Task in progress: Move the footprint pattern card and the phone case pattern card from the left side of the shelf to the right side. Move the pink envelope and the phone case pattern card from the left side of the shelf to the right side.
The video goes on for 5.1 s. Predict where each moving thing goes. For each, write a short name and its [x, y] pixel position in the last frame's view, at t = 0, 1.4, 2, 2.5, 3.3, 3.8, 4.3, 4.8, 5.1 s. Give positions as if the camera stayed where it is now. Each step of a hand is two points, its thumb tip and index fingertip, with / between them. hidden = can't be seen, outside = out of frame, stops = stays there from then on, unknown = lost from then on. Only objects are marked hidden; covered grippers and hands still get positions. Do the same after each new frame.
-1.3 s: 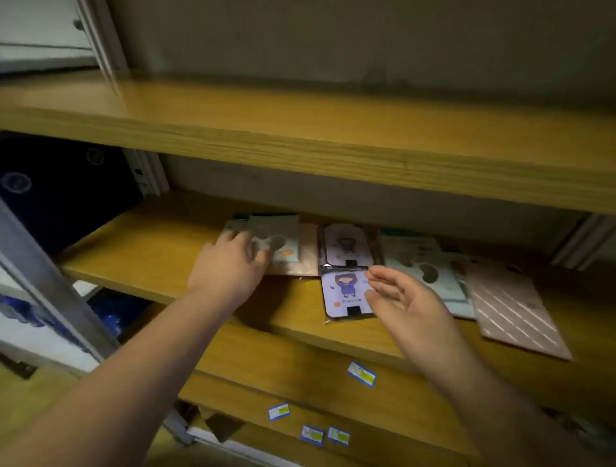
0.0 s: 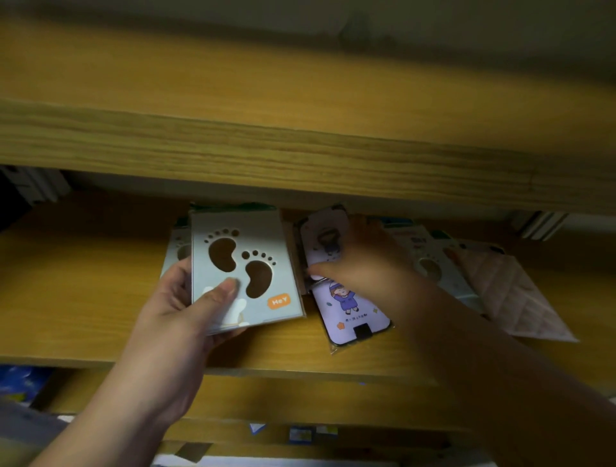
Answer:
green footprint card with orange label: [244, 267] outside outside outside outside outside outside outside hidden
purple cartoon phone case card: [327, 241] outside outside outside outside outside outside hidden hidden
left hand: [233, 286]/[230, 258] outside outside outside outside outside outside outside outside
right hand: [310, 267]/[349, 214] outside outside outside outside outside outside outside outside

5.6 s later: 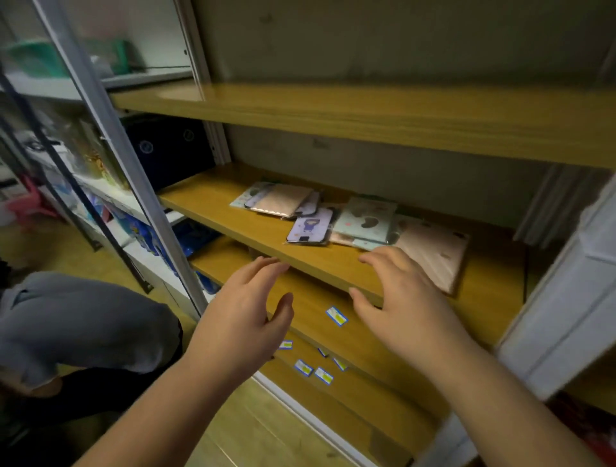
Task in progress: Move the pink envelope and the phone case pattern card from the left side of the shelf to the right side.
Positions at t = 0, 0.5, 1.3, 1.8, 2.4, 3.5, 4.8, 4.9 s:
pink quilted envelope: [282, 199] [282, 199] [269, 195] [241, 183] [236, 187] [335, 305] outside outside
purple cartoon phone case card: [309, 203] [309, 203] [309, 203] [300, 205] [301, 201] [444, 357] hidden hidden
left hand: [295, 290]/[291, 251] [273, 230]/[276, 212] [266, 198]/[259, 184] [236, 187]/[237, 180] [230, 191]/[232, 182] [311, 311]/[326, 292] outside outside
right hand: [352, 287]/[356, 253] [312, 234]/[317, 215] [287, 213]/[297, 201] [281, 209]/[315, 194] [290, 197]/[308, 193] [498, 378]/[468, 379] unknown

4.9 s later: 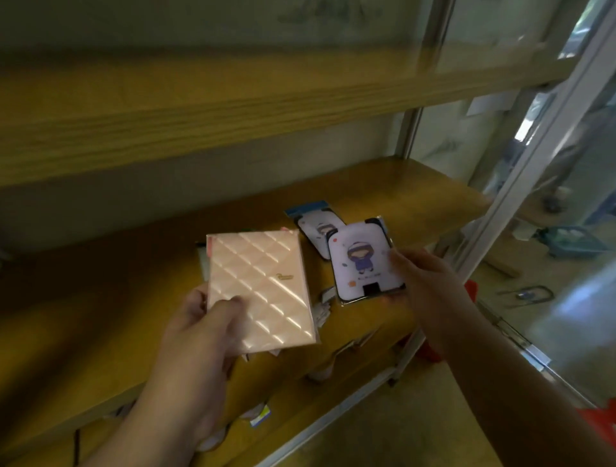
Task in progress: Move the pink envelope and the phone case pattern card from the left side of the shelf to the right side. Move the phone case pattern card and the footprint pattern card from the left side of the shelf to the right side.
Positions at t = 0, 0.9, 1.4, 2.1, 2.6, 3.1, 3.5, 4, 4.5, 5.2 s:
pink quilted envelope: [261, 290] [346, 229] [415, 202] stops
purple cartoon phone case card: [363, 260] [336, 230] stops
left hand: [243, 298]/[240, 278] [360, 230]/[345, 228] [428, 195]/[409, 188] [411, 224]/[391, 198] [326, 275]/[285, 253] outside unknown
right hand: [389, 251]/[379, 259] [409, 196]/[400, 183] [500, 198]/[490, 181] [448, 204]/[434, 189] [369, 233]/[352, 214] outside/[99, 405] unknown

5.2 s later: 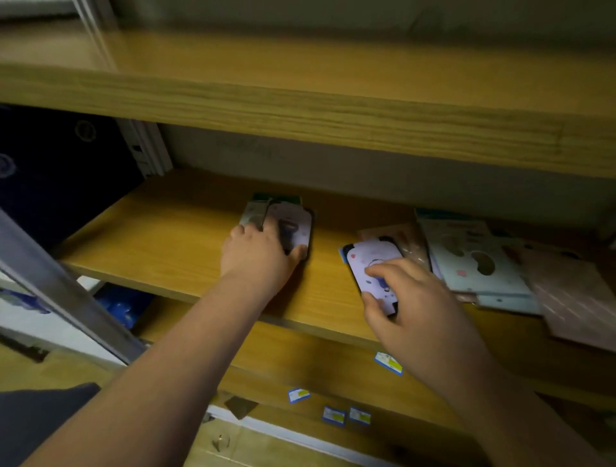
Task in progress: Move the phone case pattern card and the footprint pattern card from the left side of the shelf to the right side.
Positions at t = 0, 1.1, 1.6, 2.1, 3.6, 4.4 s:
purple cartoon phone case card: [289, 227] [397, 253] [411, 249] [512, 326] outside outside
green Happy Day footprint card: [469, 255] [465, 254] [481, 257] outside hidden outside
left hand: [304, 246]/[268, 222] [380, 261]/[381, 253] [393, 258]/[393, 251] [481, 328]/[483, 302] outside outside
right hand: [367, 295]/[365, 270] [452, 261]/[500, 252] [511, 258]/[505, 267] outside unknown

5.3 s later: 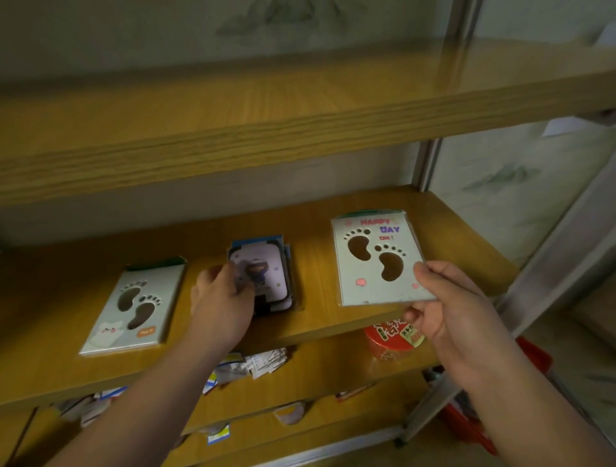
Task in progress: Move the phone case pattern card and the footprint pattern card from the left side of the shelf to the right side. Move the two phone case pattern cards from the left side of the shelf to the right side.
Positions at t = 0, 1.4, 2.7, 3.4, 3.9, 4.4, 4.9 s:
purple cartoon phone case card: [260, 272] [281, 264] stops
green Happy Day footprint card: [379, 258] [145, 300] hidden hidden hidden hidden hidden
left hand: [246, 281]/[240, 265] outside outside outside outside outside outside
right hand: [413, 270]/[406, 265] [108, 333]/[147, 297] outside outside outside outside outside

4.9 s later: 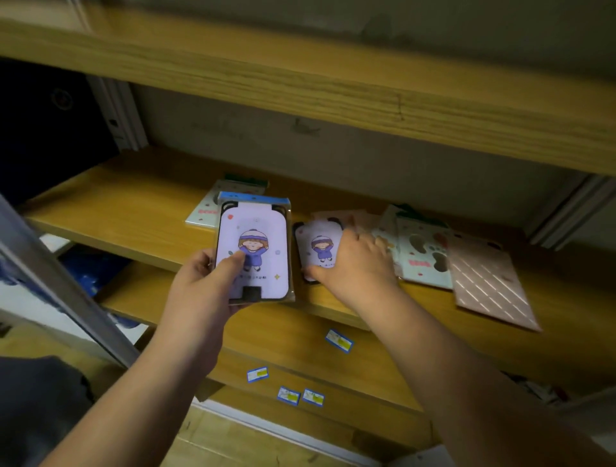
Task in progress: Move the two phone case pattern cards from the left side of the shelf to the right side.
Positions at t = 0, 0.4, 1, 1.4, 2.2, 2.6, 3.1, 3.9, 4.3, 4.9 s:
purple cartoon phone case card: [253, 249] [257, 249] [353, 279] outside hidden hidden outside outside stops
purple cartoon phone case card: [321, 246] [319, 250] [440, 284] outside hidden hidden outside outside outside outside
left hand: [240, 251]/[240, 249] [243, 254]/[241, 252] [308, 278]/[311, 274] [451, 368]/[450, 355] outside outside outside outside outside outside
right hand: [301, 269]/[344, 234] [307, 266]/[346, 218] [460, 301]/[450, 291] outside unknown

